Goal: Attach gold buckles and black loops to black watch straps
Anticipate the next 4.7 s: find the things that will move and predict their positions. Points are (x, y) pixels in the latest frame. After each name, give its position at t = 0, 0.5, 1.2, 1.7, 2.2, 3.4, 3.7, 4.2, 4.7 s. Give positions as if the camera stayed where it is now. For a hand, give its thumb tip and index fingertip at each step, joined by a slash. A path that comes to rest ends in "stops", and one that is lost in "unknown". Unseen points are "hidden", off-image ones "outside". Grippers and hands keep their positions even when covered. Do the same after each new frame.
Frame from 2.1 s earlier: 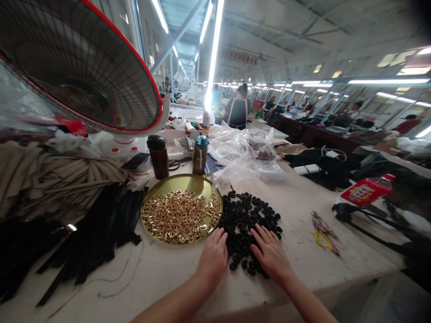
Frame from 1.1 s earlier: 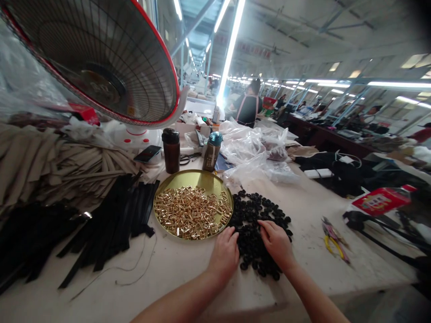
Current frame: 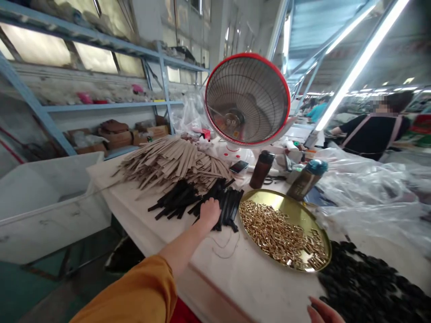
black watch strap: hidden (213, 200) (241, 221) (271, 285) (279, 290) outside outside (269, 322) (260, 304)
left hand: (223, 210)/(220, 208) (214, 206)/(212, 205) (234, 211)/(232, 212) (259, 261)/(257, 259) (263, 273)/(261, 266) outside outside outside/(281, 316) (268, 308)/(273, 313)

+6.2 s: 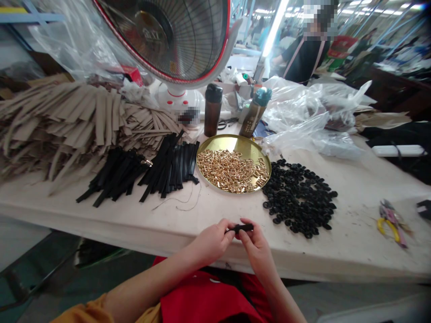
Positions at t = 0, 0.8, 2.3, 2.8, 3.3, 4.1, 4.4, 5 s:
black watch strap: (224, 233) (201, 152) (230, 164) (211, 192) (209, 209) (217, 223) (220, 229) (229, 260)
gold buckle: hidden hidden (238, 165) (224, 190) (227, 199) (236, 216) (237, 222) (249, 265)
left hand: (233, 233)/(234, 232) (209, 144)/(209, 149) (234, 157)/(235, 163) (221, 181)/(220, 189) (218, 200)/(220, 206) (231, 219)/(230, 223) (233, 226)/(234, 230) (244, 263)/(241, 263)
right hand: (243, 230)/(242, 221) (251, 158)/(254, 156) (235, 167)/(231, 165) (224, 191)/(222, 192) (228, 199)/(226, 199) (234, 218)/(233, 218) (236, 223)/(235, 220) (249, 278)/(245, 280)

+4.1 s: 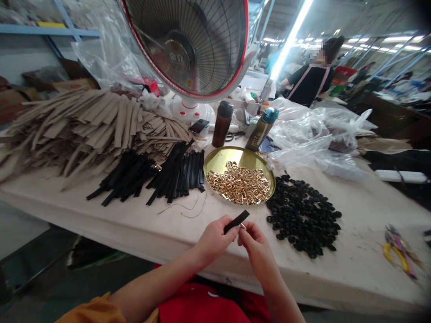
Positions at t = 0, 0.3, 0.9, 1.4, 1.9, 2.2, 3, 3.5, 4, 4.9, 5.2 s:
black watch strap: (224, 231) (226, 239) (236, 270) (241, 297) (232, 256) (231, 242) (232, 225) (220, 232) (218, 243) (223, 236) (226, 231)
gold buckle: (242, 227) (244, 232) (256, 278) (268, 305) (245, 248) (243, 235) (239, 222) hidden hidden hidden hidden
small black loop: hidden hidden hidden hidden hidden hidden hidden hidden hidden (270, 214) (252, 224)
left hand: (238, 229)/(236, 233) (240, 237)/(240, 241) (251, 276)/(247, 276) (264, 304)/(257, 302) (243, 259)/(245, 261) (245, 238)/(241, 243) (245, 226)/(242, 226) (235, 226)/(232, 232) (234, 237)/(231, 243) (238, 231)/(234, 237) (243, 226)/(241, 232)
right hand: (240, 228)/(240, 229) (243, 233)/(241, 231) (256, 291)/(251, 294) (274, 312)/(271, 292) (250, 253)/(248, 248) (250, 233)/(247, 239) (252, 224)/(246, 234) (269, 197)/(268, 197) (282, 219)/(280, 220) (271, 214)/(268, 216) (255, 224)/(252, 215)

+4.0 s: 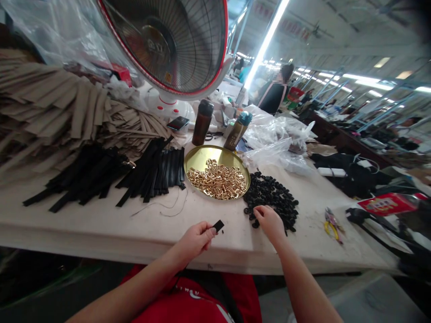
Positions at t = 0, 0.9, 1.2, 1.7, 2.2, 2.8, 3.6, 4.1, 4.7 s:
black watch strap: (201, 239) (204, 221) (204, 219) (205, 237) (203, 236) (205, 245) (197, 249) (197, 246) (194, 258)
gold buckle: hidden hidden hidden hidden hidden (221, 237) (225, 247) hidden hidden
small black loop: hidden (246, 206) (233, 214) (231, 228) (229, 228) (226, 237) (228, 251) (221, 244) (219, 253)
left hand: (217, 230)/(214, 237) (220, 224)/(217, 231) (225, 218)/(223, 225) (223, 232)/(224, 239) (223, 233)/(225, 240) (219, 242)/(224, 232) (223, 247)/(219, 245) (220, 251)/(220, 249) (216, 256)/(223, 259)
right hand: (256, 210)/(255, 212) (248, 207)/(245, 208) (236, 215)/(232, 208) (236, 227)/(236, 224) (233, 227)/(232, 226) (231, 235)/(231, 235) (229, 247)/(225, 246) (227, 238)/(229, 236) (224, 248)/(228, 246)

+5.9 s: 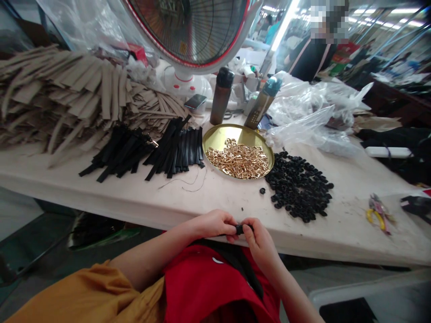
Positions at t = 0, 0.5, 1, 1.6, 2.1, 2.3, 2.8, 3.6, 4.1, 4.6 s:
black watch strap: (217, 229) (224, 223) (228, 201) stops
black watch strap: hidden hidden (194, 146) (175, 140) (230, 194) (229, 210) (232, 215) (228, 200) (222, 187) (223, 193)
gold buckle: hidden hidden hidden hidden hidden hidden hidden hidden (243, 172) (239, 193)
small black loop: (239, 230) (246, 223) (245, 200) stops
left hand: (236, 234)/(239, 238) (241, 224)/(247, 210) (206, 158)/(203, 155) (191, 137)/(186, 132) (235, 195)/(240, 195) (243, 202)/(246, 204) (245, 208)/(249, 211) (241, 194)/(238, 205) (230, 179)/(229, 189) (237, 189)/(233, 195)
right hand: (245, 227)/(242, 228) (251, 214)/(247, 211) (249, 201)/(250, 196) (265, 199)/(262, 196) (262, 188)/(260, 187) (263, 187)/(261, 182) (265, 196)/(262, 198) (252, 197)/(254, 191) (244, 171)/(246, 176) (237, 195)/(238, 198)

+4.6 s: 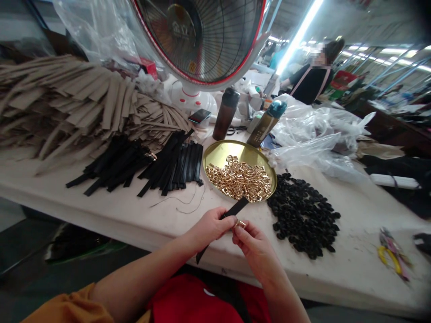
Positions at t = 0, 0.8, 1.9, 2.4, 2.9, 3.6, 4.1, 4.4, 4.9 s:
black watch strap: (222, 223) (221, 242) (228, 251) (229, 262) (231, 253) (236, 244) (239, 256) (230, 261) (227, 259)
gold buckle: (240, 224) (255, 230) (240, 245) (239, 258) (240, 251) hidden hidden hidden hidden
small black loop: hidden hidden hidden hidden hidden (294, 236) (270, 255) (263, 257) (254, 262)
left hand: (238, 219)/(233, 225) (234, 240)/(234, 247) (242, 249)/(234, 256) (239, 264)/(234, 269) (246, 259)/(235, 263) (254, 245)/(249, 251) (261, 257)/(254, 266) (255, 262)/(248, 271) (250, 264)/(244, 273)
right hand: (238, 227)/(238, 231) (259, 236)/(261, 226) (246, 248)/(241, 250) (244, 260)/(243, 258) (247, 259)/(245, 258) (298, 240)/(295, 240) (278, 253)/(269, 256) (270, 260)/(266, 258) (260, 264)/(258, 260)

